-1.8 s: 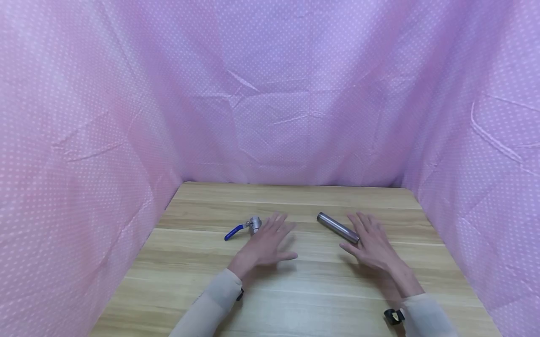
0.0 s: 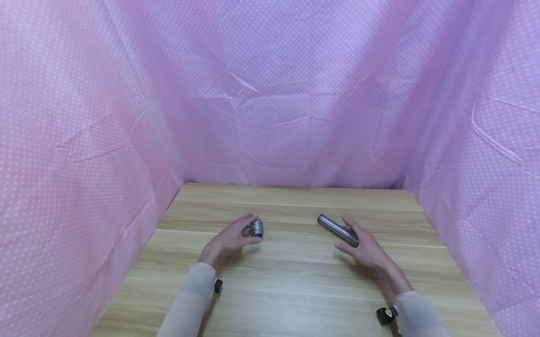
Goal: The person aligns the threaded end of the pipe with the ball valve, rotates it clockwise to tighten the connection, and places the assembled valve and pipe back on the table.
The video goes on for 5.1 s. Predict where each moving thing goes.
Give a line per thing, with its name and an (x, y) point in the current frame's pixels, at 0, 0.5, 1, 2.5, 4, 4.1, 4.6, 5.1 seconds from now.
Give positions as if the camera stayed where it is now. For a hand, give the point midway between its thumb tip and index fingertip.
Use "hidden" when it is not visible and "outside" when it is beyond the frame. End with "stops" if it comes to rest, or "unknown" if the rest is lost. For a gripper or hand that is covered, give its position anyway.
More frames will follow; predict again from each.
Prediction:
metal ball valve with blue handle: (256, 227) (256, 227) (256, 229) (262, 232) (270, 212) (271, 212) (280, 214) (276, 205)
threaded steel pipe: (338, 230) (338, 230) (338, 231) (342, 227) (326, 209) stops
left hand: (258, 230) (255, 232) (254, 232) (264, 236) (281, 213) (281, 213) (285, 216) (280, 209)
right hand: (340, 231) (342, 234) (345, 238) (350, 232) (338, 214) (338, 214) (341, 214) (344, 214)

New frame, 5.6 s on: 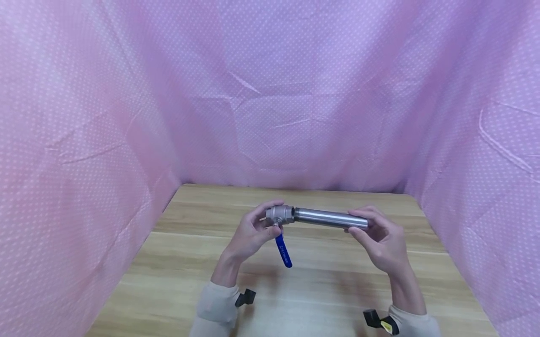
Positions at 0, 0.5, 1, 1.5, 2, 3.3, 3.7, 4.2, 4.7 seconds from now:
threaded steel pipe: (332, 219) (329, 220) (328, 221) (326, 219) (325, 218) stops

